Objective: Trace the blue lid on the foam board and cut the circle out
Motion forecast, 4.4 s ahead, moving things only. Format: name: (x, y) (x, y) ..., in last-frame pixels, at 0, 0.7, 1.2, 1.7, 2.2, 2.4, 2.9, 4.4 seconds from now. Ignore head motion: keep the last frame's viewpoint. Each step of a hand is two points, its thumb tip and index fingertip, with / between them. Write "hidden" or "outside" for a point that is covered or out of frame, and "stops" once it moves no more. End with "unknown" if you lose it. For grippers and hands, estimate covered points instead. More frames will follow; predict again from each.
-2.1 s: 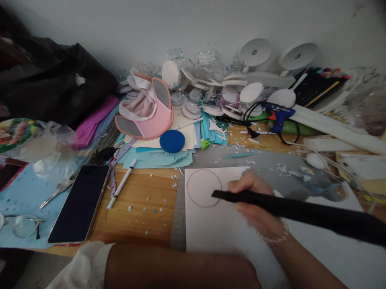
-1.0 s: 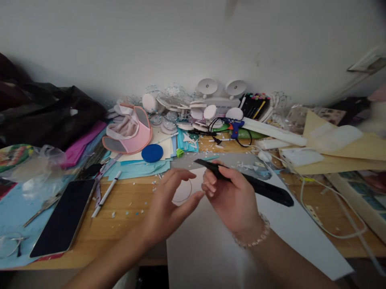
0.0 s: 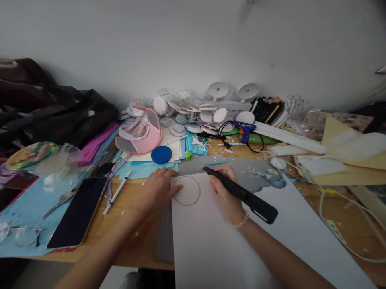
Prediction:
black utility knife: (239, 192) (226, 181) (221, 169) (217, 171) (235, 157) (236, 158) (219, 165) (223, 172)
white foam board: (247, 241) (240, 224) (232, 216) (231, 218) (237, 218) (240, 224) (240, 230) (240, 230)
left hand: (180, 185)/(177, 176) (183, 173)/(182, 176) (181, 176)/(178, 182) (181, 177)/(177, 183) (184, 179)/(182, 186) (186, 179)/(181, 183) (187, 187)/(180, 181) (192, 196)/(180, 182)
right hand: (211, 176)/(216, 173) (195, 163)/(196, 160) (186, 163)/(186, 164) (184, 166)/(183, 166) (205, 150)/(205, 150) (212, 154)/(210, 160) (200, 165)/(201, 168) (200, 171)/(205, 177)

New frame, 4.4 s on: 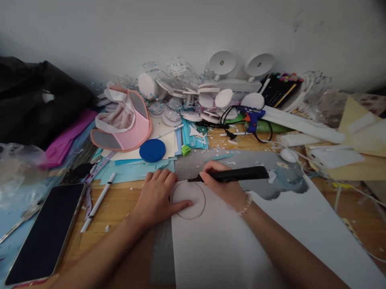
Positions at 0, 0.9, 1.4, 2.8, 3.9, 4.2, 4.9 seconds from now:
black utility knife: (230, 175) (239, 173) (239, 192) (238, 205) (244, 219) (246, 214) (268, 209)
left hand: (192, 203)/(176, 185) (192, 202)/(176, 185) (189, 198)/(187, 176) (200, 228)/(190, 176) stops
right hand: (201, 173)/(207, 180) (210, 167)/(209, 168) (212, 185)/(209, 178) (210, 190)/(206, 186) (212, 197)/(212, 197) (213, 195)/(215, 197) (225, 192)/(225, 194)

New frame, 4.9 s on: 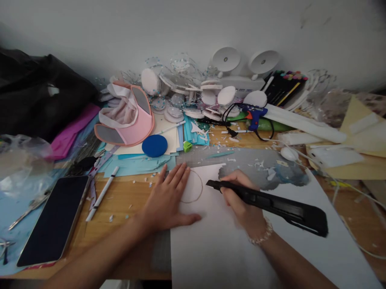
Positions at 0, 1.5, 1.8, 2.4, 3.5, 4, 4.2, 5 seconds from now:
black utility knife: (265, 202) (247, 176) (244, 177) (244, 180) (230, 169) (221, 165) (226, 168) (222, 161)
right hand: (225, 186)/(225, 188) (214, 174)/(223, 186) (210, 177)/(220, 188) (216, 183)/(212, 175) (206, 184)/(214, 180) (202, 181)/(209, 179) (203, 185)/(211, 182) (202, 179)/(209, 177)

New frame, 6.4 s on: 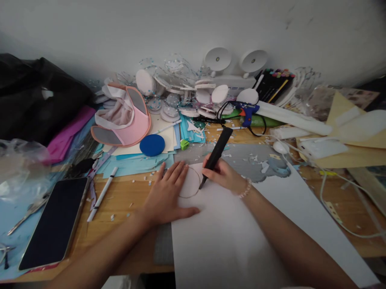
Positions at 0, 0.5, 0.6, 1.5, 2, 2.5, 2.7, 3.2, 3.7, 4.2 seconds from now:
black utility knife: (217, 153) (217, 151) (216, 151) (252, 148) (230, 171) (251, 196) (242, 206) (238, 200) (249, 189) (251, 180)
white foam board: (249, 234) (249, 234) (249, 234) (249, 234) (255, 234) (262, 235) (263, 238) (256, 235) stops
right hand: (200, 172)/(206, 169) (200, 170)/(206, 168) (199, 171)/(204, 167) (236, 143)/(240, 154) (198, 156)/(201, 156) (211, 174)/(206, 170) (205, 186)/(199, 178) (210, 182)/(204, 176) (225, 171)/(217, 170) (220, 162)/(212, 165)

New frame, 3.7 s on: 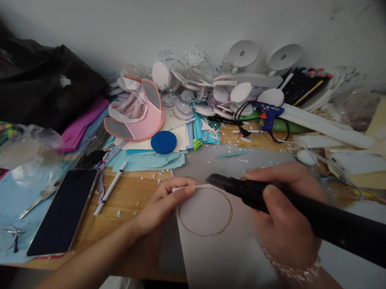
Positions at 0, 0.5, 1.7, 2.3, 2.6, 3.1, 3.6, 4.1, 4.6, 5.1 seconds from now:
black utility knife: (299, 211) (299, 199) (319, 234) (279, 246) (286, 242) (275, 232) (269, 217) (276, 220) (273, 214) (277, 218)
white foam board: (283, 257) (283, 258) hidden (282, 244) (282, 244) (277, 245) (278, 246) (280, 246) stops
right hand: (260, 183)/(247, 179) (252, 170)/(240, 172) (241, 188)/(242, 188) (226, 198)/(225, 192) (224, 198)/(225, 196) (221, 195)/(223, 197) (219, 190)/(222, 196) (221, 189)/(223, 197) (220, 190)/(222, 199) (219, 192)/(223, 204)

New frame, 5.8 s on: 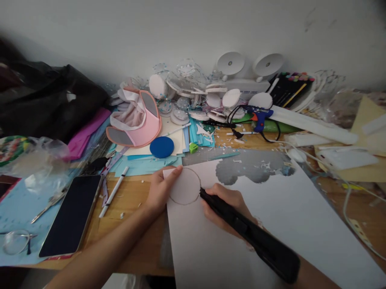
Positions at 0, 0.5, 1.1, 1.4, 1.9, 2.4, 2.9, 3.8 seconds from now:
black utility knife: (246, 229) (243, 235) (244, 241) (254, 237) (259, 238) (259, 231) (240, 202) (270, 186)
white foam board: (261, 237) (263, 236) (264, 234) (264, 234) (265, 234) (264, 233) (260, 246) (260, 246)
left hand: (183, 166)/(179, 178) (182, 166)/(178, 178) (182, 166)/(177, 179) (181, 166)/(177, 179) (183, 165)/(178, 177) (181, 164)/(179, 176) (181, 209)/(185, 182) (150, 198)/(149, 179)
right hand: (205, 203)/(208, 204) (206, 204)/(210, 207) (205, 208)/(210, 212) (207, 211)/(215, 213) (206, 213)/(217, 218) (204, 209)/(210, 211) (204, 202)/(210, 203) (231, 180)/(235, 182)

